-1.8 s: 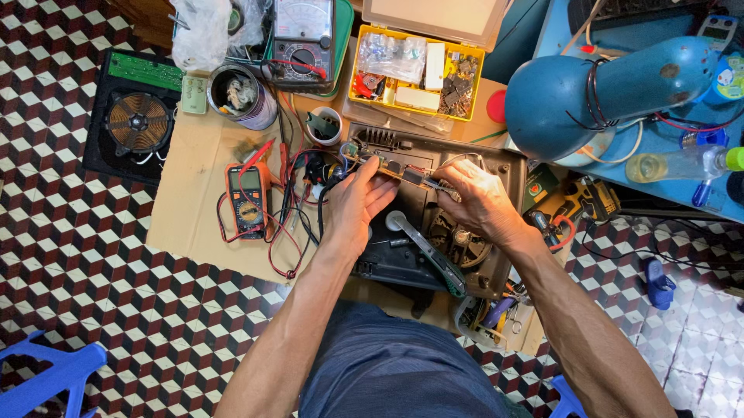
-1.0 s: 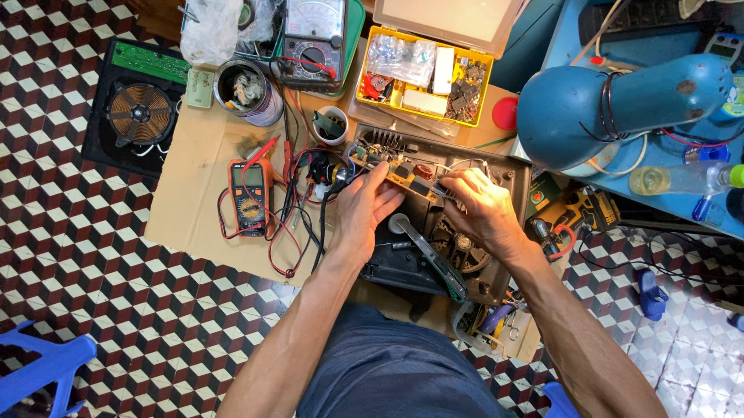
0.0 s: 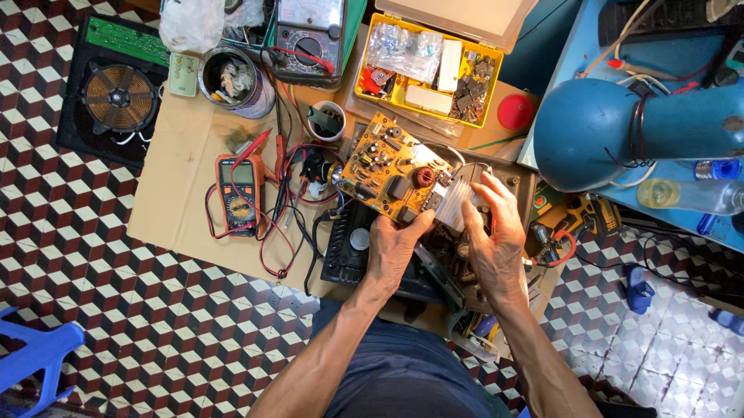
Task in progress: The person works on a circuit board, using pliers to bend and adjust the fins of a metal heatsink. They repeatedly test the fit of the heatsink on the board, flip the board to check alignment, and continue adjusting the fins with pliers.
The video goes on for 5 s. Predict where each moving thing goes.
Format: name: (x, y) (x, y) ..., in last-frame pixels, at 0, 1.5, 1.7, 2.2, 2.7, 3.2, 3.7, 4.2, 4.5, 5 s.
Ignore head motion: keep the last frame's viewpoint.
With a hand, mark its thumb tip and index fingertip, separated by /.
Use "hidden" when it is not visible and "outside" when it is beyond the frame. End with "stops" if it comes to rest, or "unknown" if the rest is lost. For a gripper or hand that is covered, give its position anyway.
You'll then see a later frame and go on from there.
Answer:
orange circuit board with silver heatsink: (395, 172) (406, 161) (405, 160) (404, 161) (402, 160) (402, 161) (400, 169) (411, 190) stops
small black electronic component with metal legs: hidden hidden hidden hidden hidden hidden hidden hidden (450, 243) (458, 258)
left hand: (430, 214)/(427, 204) (417, 197)/(417, 188) (413, 197)/(417, 188) (412, 198)/(417, 187) (411, 198)/(415, 192) (411, 199)/(415, 187) (404, 202)/(406, 192) (384, 208)/(378, 203) (441, 252)/(437, 232) (451, 257)/(451, 231)
right hand: (465, 206)/(475, 185) (433, 202)/(444, 177) (432, 200)/(442, 178) (431, 202)/(438, 177) (434, 203)/(440, 179) (435, 201)/(443, 177) (449, 210)/(462, 192) (481, 238)/(502, 222) (446, 259)/(472, 237) (493, 228)/(503, 226)

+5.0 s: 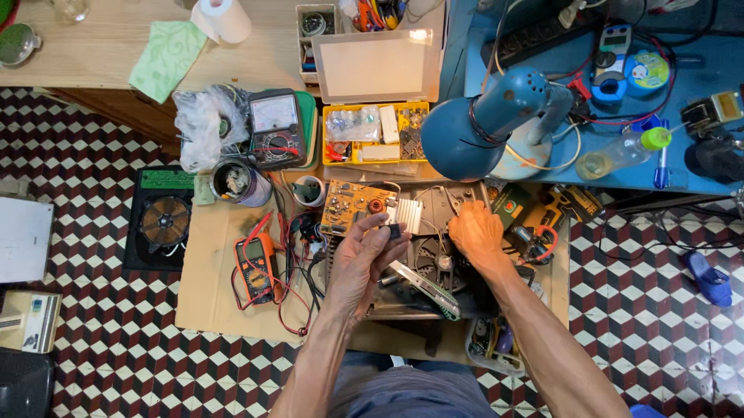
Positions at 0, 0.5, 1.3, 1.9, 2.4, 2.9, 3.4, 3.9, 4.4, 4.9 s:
red and black needle-nose pliers: (460, 209) (474, 220) (445, 232) (446, 216) (447, 216) (450, 221) stops
small black electronic component with metal legs: (392, 231) (386, 205) (412, 177) (410, 178) (411, 180) (417, 181) (422, 181) stops
left hand: (380, 230)/(383, 215) (372, 206)/(385, 195) (402, 180)/(406, 174) (411, 182)/(412, 176) (413, 184)/(413, 179) (416, 187)/(417, 180) (419, 185)/(422, 176) (424, 189)/(428, 178) stops
right hand: (455, 216)/(464, 213) (471, 226)/(480, 221) (435, 245)/(440, 260) (443, 229)/(449, 208) (445, 232)/(448, 206) (441, 234)/(448, 214) (443, 238)/(447, 225) (444, 234)/(449, 233) (440, 241)/(433, 231) (441, 242)/(432, 233)

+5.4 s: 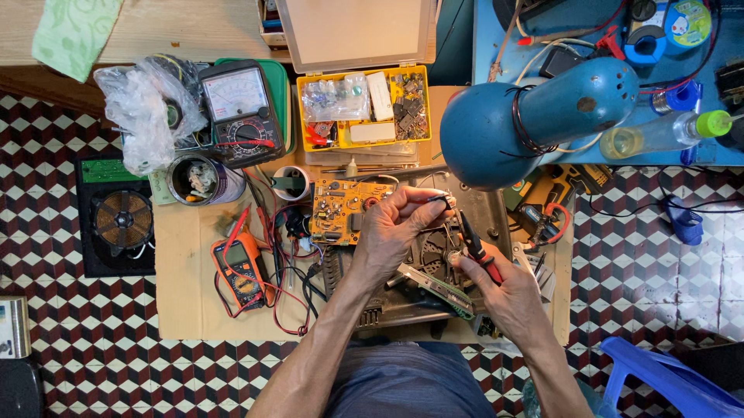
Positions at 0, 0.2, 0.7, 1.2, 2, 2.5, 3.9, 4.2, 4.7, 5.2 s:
red and black needle-nose pliers: (475, 246) (474, 245) (473, 244) (470, 239) (447, 250) (447, 250) (449, 256) (448, 259) stops
small black electronic component with metal legs: (441, 202) (439, 201) (429, 196) (432, 197) (420, 197) (422, 200) (420, 199) stops
left hand: (434, 208)/(439, 199) (434, 207)/(440, 197) (427, 201)/(432, 189) (427, 205)/(433, 195) (415, 198)/(414, 183) (422, 208)/(422, 187) (415, 208)/(419, 189) (413, 210)/(421, 191) (412, 213)/(421, 199) (413, 213)/(421, 199)
right hand: (463, 264)/(457, 253) (463, 261)/(466, 242) (467, 260)/(467, 235) (463, 254)/(466, 232) (449, 263)/(426, 265) (452, 263)/(427, 269) (458, 270)/(430, 277) (456, 271)/(430, 282) (448, 275)/(427, 290) (445, 274)/(425, 293)

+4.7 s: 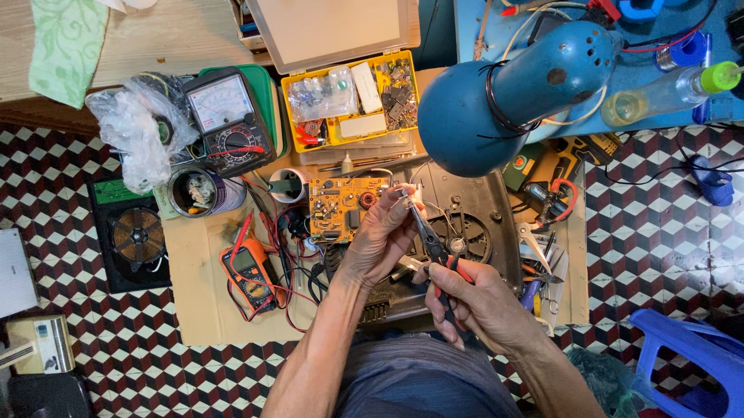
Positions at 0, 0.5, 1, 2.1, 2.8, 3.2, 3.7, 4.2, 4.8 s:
red and black needle-nose pliers: (436, 248) (436, 249) (436, 250) (444, 247) (451, 242) (448, 241) (467, 238) (453, 244) (451, 244)
right hand: (441, 266)/(422, 282) (437, 266)/(421, 285) (433, 265)/(429, 297) (441, 260)/(432, 284) (448, 253)/(440, 274) (445, 254)/(436, 276) (466, 247)/(450, 260) (455, 258)/(454, 284) (455, 257)/(439, 271)

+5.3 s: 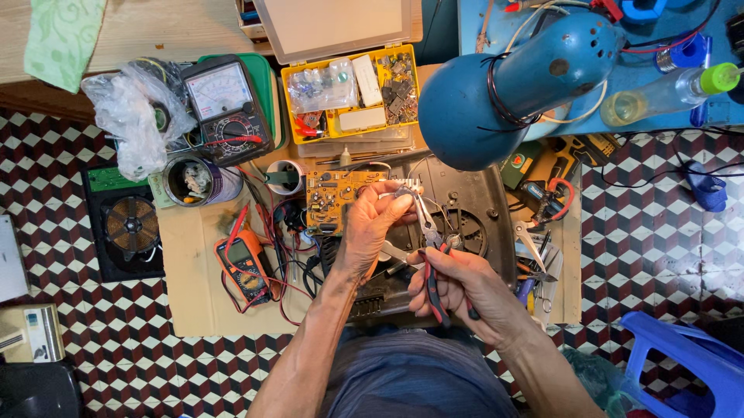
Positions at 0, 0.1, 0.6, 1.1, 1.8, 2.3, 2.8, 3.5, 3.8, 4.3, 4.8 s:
red and black needle-nose pliers: (432, 238) (432, 238) (439, 240) (440, 241) (440, 245) (441, 246) (442, 246) (442, 247) (444, 248) (449, 247) (451, 248)
small black electronic component with metal legs: (405, 194) (404, 193) (405, 199) (407, 203) (406, 211) (406, 212) (406, 212) (406, 214) (407, 214) (411, 209) (413, 212)
left hand: (404, 199)/(403, 186) (403, 200)/(404, 186) (406, 205)/(404, 193) (405, 207)/(407, 198) (403, 218)/(403, 207) (404, 222)/(403, 210) (403, 222)/(403, 212) (403, 224)/(403, 215) (398, 229)/(405, 214) (405, 211)/(409, 205) (406, 210)/(414, 214)
right hand: (439, 249)/(415, 260) (437, 250)/(414, 260) (436, 252)/(428, 275) (437, 254)/(436, 275) (439, 261)/(440, 282) (439, 261)/(442, 277) (442, 261)/(443, 276) (443, 262)/(445, 280) (443, 261)/(446, 281) (447, 263)/(455, 245) (447, 267)/(456, 251)

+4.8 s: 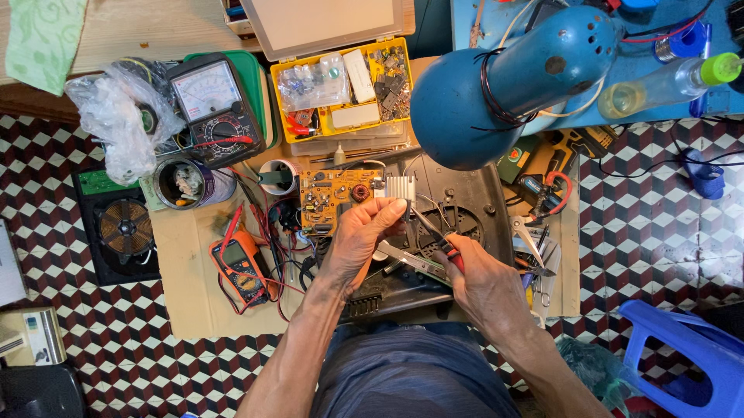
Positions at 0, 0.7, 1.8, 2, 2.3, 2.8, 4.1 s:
small black electronic component with metal legs: (406, 208) (405, 205) (402, 207) (402, 208) (402, 207) (402, 207) (395, 194)
left hand: (398, 207)/(407, 210) (397, 202)/(404, 204) (394, 204)/(398, 196) (394, 203)/(399, 198) (394, 203)/(402, 199) (392, 205)/(404, 201) (381, 194)/(388, 191)
right hand: (442, 263)/(451, 246) (445, 262)/(449, 239) (447, 257)/(447, 230) (444, 260)/(446, 234) (443, 263)/(442, 236) (446, 266)/(441, 238) (432, 252)/(435, 269)

